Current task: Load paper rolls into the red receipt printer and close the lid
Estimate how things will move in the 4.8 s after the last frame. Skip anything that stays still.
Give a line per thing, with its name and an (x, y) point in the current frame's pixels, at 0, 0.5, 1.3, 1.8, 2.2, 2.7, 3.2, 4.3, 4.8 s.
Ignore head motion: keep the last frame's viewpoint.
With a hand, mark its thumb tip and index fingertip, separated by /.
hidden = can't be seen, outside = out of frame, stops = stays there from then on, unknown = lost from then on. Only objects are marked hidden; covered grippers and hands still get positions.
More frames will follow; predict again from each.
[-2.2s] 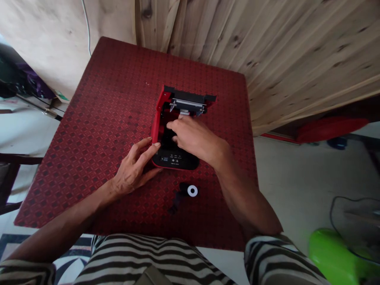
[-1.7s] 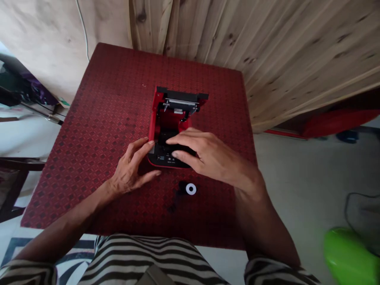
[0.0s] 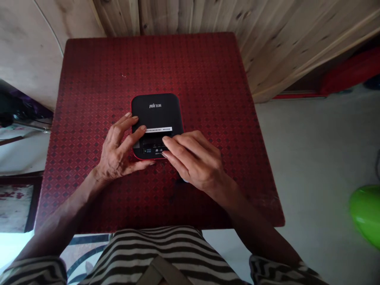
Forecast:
red and black receipt printer: (157, 127) (158, 131) (158, 130) (158, 130) (159, 130) (158, 132) stops
left hand: (154, 163)/(147, 130) (145, 161)/(139, 143) (147, 160)/(136, 140) (150, 162)/(137, 139) (149, 161)/(136, 139) (148, 162)/(135, 141) (148, 164)/(134, 144) (147, 166)/(135, 147) (147, 166)/(136, 149)
right hand: (171, 152)/(160, 145) (189, 146)/(183, 143) (182, 145)/(176, 140) (184, 146)/(174, 141) (184, 148)/(173, 143) (184, 148)/(173, 146) (185, 150)/(174, 146) (179, 150)/(174, 147) (179, 149)/(173, 146)

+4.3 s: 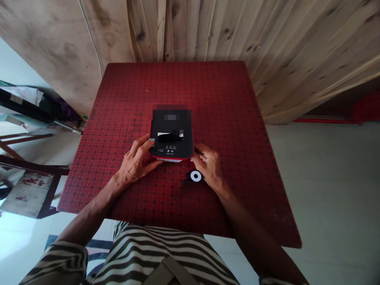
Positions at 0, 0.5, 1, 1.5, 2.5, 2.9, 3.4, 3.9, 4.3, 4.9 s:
red and black receipt printer: (172, 136) (171, 135) (173, 127) stops
black paper roll with white end: hidden hidden (170, 133) (166, 131) (214, 139) stops
black paper roll with white end: (195, 176) (195, 176) (195, 176) (195, 176) (195, 176) (195, 176) (201, 171) (166, 131) stops
right hand: (190, 151)/(185, 149) (190, 151)/(185, 148) (202, 141)/(195, 136) (168, 129)/(166, 130) (210, 143)/(215, 135) (217, 164)/(216, 158) (197, 176)/(193, 166) (174, 130)/(167, 129) (172, 123)/(167, 130) (172, 142)/(165, 142)

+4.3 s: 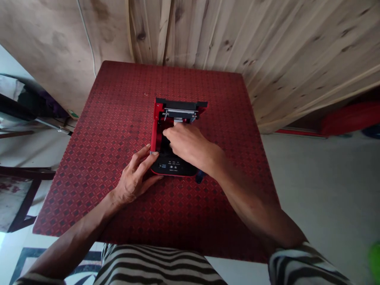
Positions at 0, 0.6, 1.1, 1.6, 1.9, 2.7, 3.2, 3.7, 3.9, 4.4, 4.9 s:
red and black receipt printer: (176, 139) (177, 138) (176, 139) (176, 139) (176, 139) (176, 139) (176, 139) (176, 144) (176, 145) (175, 145) (174, 148)
left hand: (159, 174)/(158, 153) (160, 174)/(157, 152) (140, 151)/(140, 129) (145, 133)/(145, 105) (169, 185)/(168, 154) (167, 185)/(168, 159) (141, 127)/(139, 99) (150, 132)/(166, 124) (155, 159)/(163, 141) (163, 187)/(164, 146) (157, 175)/(156, 157)
right hand: (174, 135)/(167, 140) (175, 157)/(167, 156) (177, 154)/(169, 153) (179, 159)/(174, 154) (180, 160)/(179, 145) (179, 159)/(181, 146) (179, 160)/(178, 149) (179, 168)/(169, 159) (178, 171)/(169, 161) (179, 169)/(171, 162) (186, 183)/(193, 165)

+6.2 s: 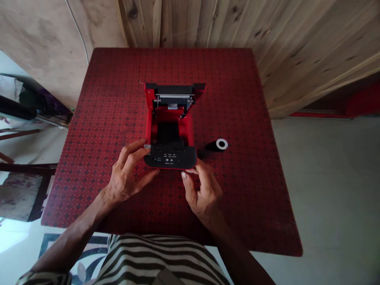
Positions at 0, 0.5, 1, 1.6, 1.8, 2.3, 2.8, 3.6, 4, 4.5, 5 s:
black paper roll with white end: (220, 145) (220, 145) (220, 145) (220, 145) (220, 145) (219, 145) (202, 148) (166, 135) stops
black paper roll with white end: (168, 133) (165, 135) (163, 134) (194, 193) (188, 191) stops
left hand: (155, 168)/(151, 150) (153, 169)/(149, 150) (153, 169)/(149, 151) (155, 169)/(150, 151) (155, 168)/(151, 151) (154, 167)/(151, 150) (153, 169)/(150, 151) (153, 168)/(149, 150) (151, 169)/(149, 151) (151, 111)/(146, 70) (161, 101)/(164, 83)
right hand: (185, 173)/(189, 158) (177, 136)/(166, 134) (167, 131)/(162, 131) (197, 198)/(190, 185) (189, 196)/(183, 184) (214, 154)/(222, 139) (199, 156)/(202, 142) (171, 128)/(166, 133) (178, 134)/(157, 132) (172, 147)/(163, 146) (176, 151)/(160, 154)

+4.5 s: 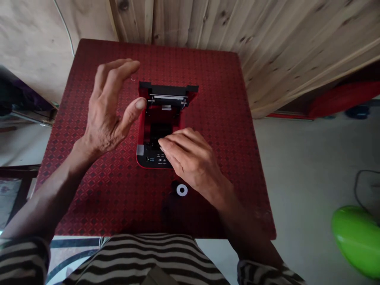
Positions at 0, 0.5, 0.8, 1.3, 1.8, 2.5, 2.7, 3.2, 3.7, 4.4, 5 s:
red and black receipt printer: (164, 127) (163, 127) (162, 128) (163, 131) (163, 135) (163, 137) (163, 136) (162, 136) (163, 126) stops
left hand: (146, 110)/(140, 67) (155, 100)/(158, 81) (154, 102)/(159, 85) (153, 110)/(160, 94) (145, 146)/(160, 138) (154, 173)/(150, 141) (148, 170)/(144, 148) (147, 168)/(143, 149) (148, 168)/(143, 151) (153, 169)/(150, 146) (153, 170)/(150, 145)
right hand: (165, 146)/(157, 145) (169, 150)/(153, 153) (170, 141)/(164, 152) (174, 155)/(161, 152) (175, 155)/(163, 153) (197, 153)/(195, 137) (196, 151)/(183, 143) (192, 156)/(177, 146) (192, 156)/(176, 147) (159, 126)/(151, 127) (161, 127)/(155, 126)

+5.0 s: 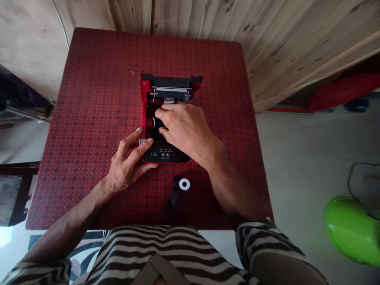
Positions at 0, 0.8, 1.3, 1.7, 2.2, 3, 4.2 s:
red and black receipt printer: (167, 120) (166, 119) (167, 120) (167, 119) (165, 121) (166, 121) (168, 129)
black paper roll with white end: (159, 123) (197, 120) (212, 142) stops
black paper roll with white end: (183, 184) (183, 184) (183, 184) (183, 184) (195, 161) (161, 129) hidden
left hand: (156, 165)/(152, 140) (155, 165)/(152, 141) (156, 164)/(154, 141) (157, 165)/(154, 141) (155, 165)/(152, 141) (155, 165)/(151, 140) (156, 154)/(161, 129)
right hand: (163, 122)/(156, 121) (195, 129)/(193, 117) (204, 148)/(209, 137) (194, 183)/(193, 170) (194, 163)/(181, 150) (162, 123)/(158, 127) (165, 149)/(157, 150)

